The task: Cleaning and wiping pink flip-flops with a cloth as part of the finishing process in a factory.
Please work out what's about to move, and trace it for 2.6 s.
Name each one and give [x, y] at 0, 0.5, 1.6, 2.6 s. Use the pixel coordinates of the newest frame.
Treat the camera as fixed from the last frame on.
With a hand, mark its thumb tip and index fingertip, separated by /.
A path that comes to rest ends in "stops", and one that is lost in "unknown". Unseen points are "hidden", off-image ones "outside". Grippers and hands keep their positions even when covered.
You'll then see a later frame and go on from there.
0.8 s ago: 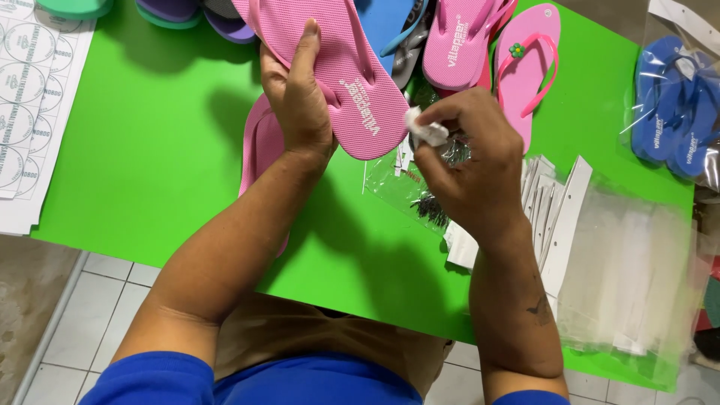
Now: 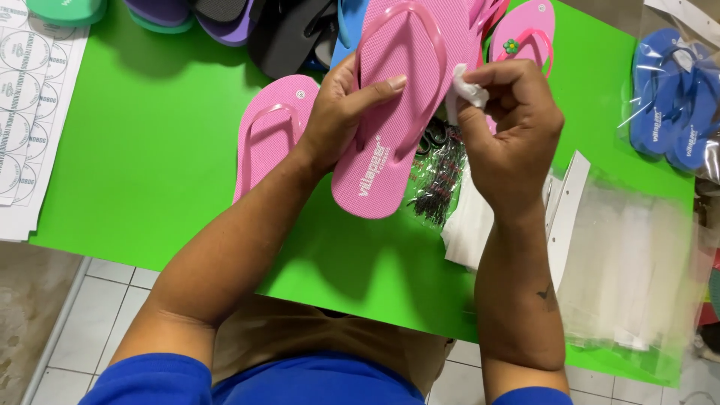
pink flip-flop: [396, 92] [338, 58] [418, 59] [402, 189]
small white cloth: [466, 91] [417, 130] [538, 124] [544, 98]
left hand: [401, 83]/[404, 54] [327, 36]/[314, 10] [255, 14]/outside [421, 175]/[431, 171]
right hand: [459, 88]/[468, 84] [420, 142]/[414, 121] [542, 122]/[540, 109] [545, 91]/[560, 84]

